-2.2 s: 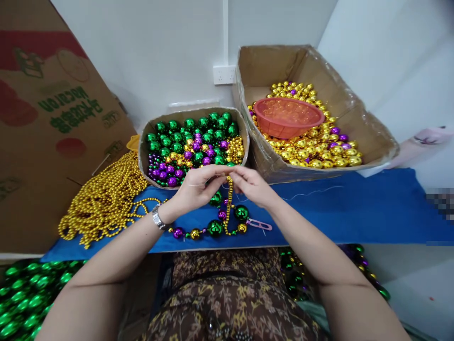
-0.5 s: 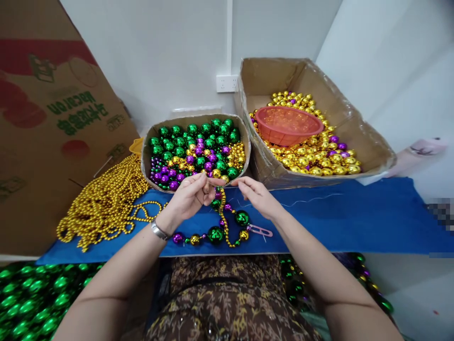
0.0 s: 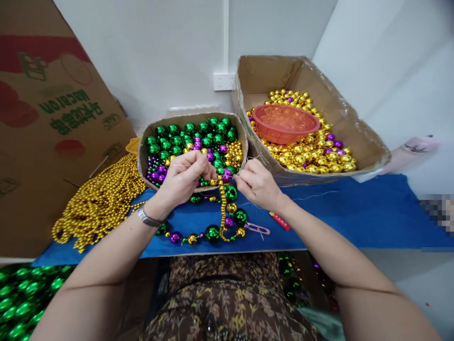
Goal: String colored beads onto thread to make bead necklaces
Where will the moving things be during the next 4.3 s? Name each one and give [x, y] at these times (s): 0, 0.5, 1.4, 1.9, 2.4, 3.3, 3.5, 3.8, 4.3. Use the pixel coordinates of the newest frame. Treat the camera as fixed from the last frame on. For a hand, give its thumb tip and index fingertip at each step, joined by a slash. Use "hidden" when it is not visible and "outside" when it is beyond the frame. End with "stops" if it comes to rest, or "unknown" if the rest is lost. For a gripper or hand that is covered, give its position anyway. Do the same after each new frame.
green, purple and gold bead necklace: [211, 213] [213, 214] [214, 208] [211, 149] [204, 152] [223, 204] [218, 204] stops
left hand: [212, 162]/[205, 175] [206, 147]/[206, 166] [220, 128]/[221, 149] outside outside [213, 102]/[211, 142] [220, 109]/[213, 146] [230, 165]/[227, 171] [222, 174]/[215, 180]
right hand: [234, 179]/[241, 190] [250, 173]/[245, 180] [235, 169]/[236, 170] [242, 34]/[270, 68] [218, 33]/[255, 57] [248, 160]/[251, 171] [234, 174]/[236, 177] [236, 174]/[230, 160] [230, 181]/[234, 159]

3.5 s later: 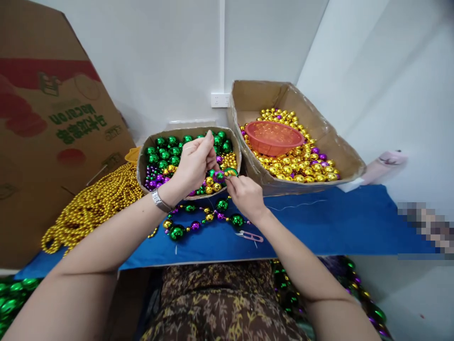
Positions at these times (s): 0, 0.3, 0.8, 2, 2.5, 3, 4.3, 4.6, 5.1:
green, purple and gold bead necklace: [213, 207] [212, 207] [213, 208] [216, 227] stops
left hand: [215, 125]/[209, 155] [224, 172]/[222, 177] [217, 181]/[211, 186] [211, 196]/[212, 194] [208, 194]/[208, 189] [208, 207]/[217, 208] [194, 189]/[203, 198] [214, 196]/[220, 198] [209, 196]/[210, 202]
right hand: [228, 181]/[230, 183] [230, 181]/[225, 169] [225, 187]/[228, 167] [221, 196]/[223, 202] [218, 197]/[218, 201] [222, 206]/[222, 211] [237, 195]/[235, 202] [218, 187]/[216, 190] [215, 201]/[210, 197]

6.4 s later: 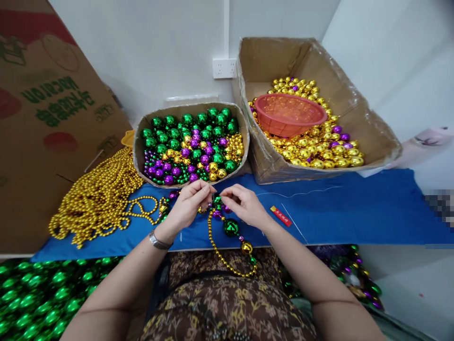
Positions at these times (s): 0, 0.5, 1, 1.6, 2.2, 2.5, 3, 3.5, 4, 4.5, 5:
green, purple and gold bead necklace: [220, 222] [220, 222] [222, 219] [221, 218] [226, 225] [230, 218] [220, 217] [222, 221] [221, 220] [217, 212] [220, 219]
pink thread snips: [254, 221] [254, 221] [254, 221] [254, 221] [254, 221] [254, 221] [262, 220] [235, 197] [232, 196] [261, 215] [263, 218]
red lighter: [281, 216] [281, 216] [281, 216] [281, 216] [281, 216] [281, 216] [281, 216] hidden hidden hidden [270, 199]
left hand: [211, 186]/[213, 192] [212, 187]/[214, 193] [202, 189]/[200, 200] [205, 193]/[202, 203] [234, 209]/[233, 198] [230, 205]/[229, 189] [215, 191]/[214, 182] [224, 206]/[227, 188] [224, 207]/[228, 188] [203, 189]/[197, 169] [221, 207]/[223, 183]
right hand: [222, 200]/[220, 198] [218, 201]/[219, 203] [260, 177]/[257, 185] [241, 190]/[241, 194] [214, 173]/[216, 184] [242, 154]/[239, 164] [256, 219]/[256, 218] [239, 197]/[234, 198] [239, 196]/[233, 197] [263, 213]/[264, 210] [264, 204]/[264, 199]

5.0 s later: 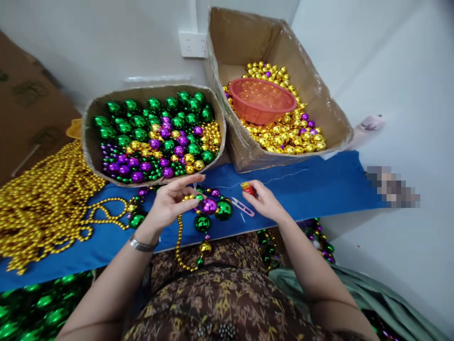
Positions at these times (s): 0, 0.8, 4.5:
red lighter: [248, 189] [206, 187] [216, 213]
left hand: [199, 202]/[199, 177] [204, 206]/[207, 179] [184, 203]/[187, 198]
right hand: [243, 194]/[243, 189] [207, 189]/[212, 197] unknown

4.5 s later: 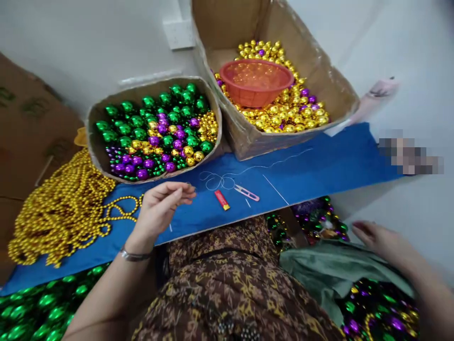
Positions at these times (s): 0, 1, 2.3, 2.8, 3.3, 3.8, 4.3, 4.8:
long strand of small gold beads: [124, 208] [117, 214] [133, 207] [129, 210] [126, 215] [124, 217] [124, 226] [121, 228]
left hand: [183, 190]/[186, 186] [150, 187]/[147, 190] [188, 182]/[189, 186] [186, 175]/[186, 180] [198, 183]/[196, 190] [191, 186]/[190, 190] [193, 187]/[194, 193] [197, 194]/[198, 200]

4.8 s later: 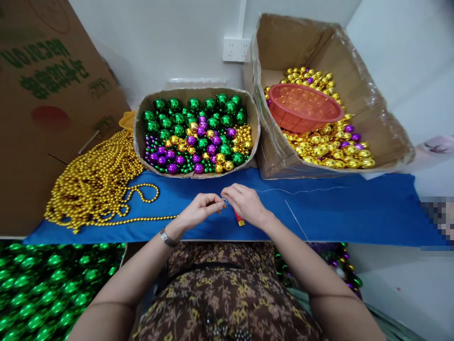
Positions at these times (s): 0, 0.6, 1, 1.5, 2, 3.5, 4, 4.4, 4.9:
long strand of small gold beads: [156, 219] [157, 218] [155, 223] [157, 215] [181, 213] [202, 215] [203, 218] stops
left hand: [225, 203]/[223, 209] [223, 198]/[224, 202] [226, 191]/[225, 197] [219, 195]/[221, 186] [206, 213]/[210, 205] [178, 222]/[179, 219] [181, 221]/[181, 213] unknown
right hand: [225, 195]/[222, 196] [225, 197]/[221, 196] [235, 180]/[232, 184] [257, 171]/[250, 170] [232, 205]/[232, 207] [271, 220]/[268, 213] [277, 221]/[270, 210] [282, 222]/[278, 203] [303, 222]/[288, 202]

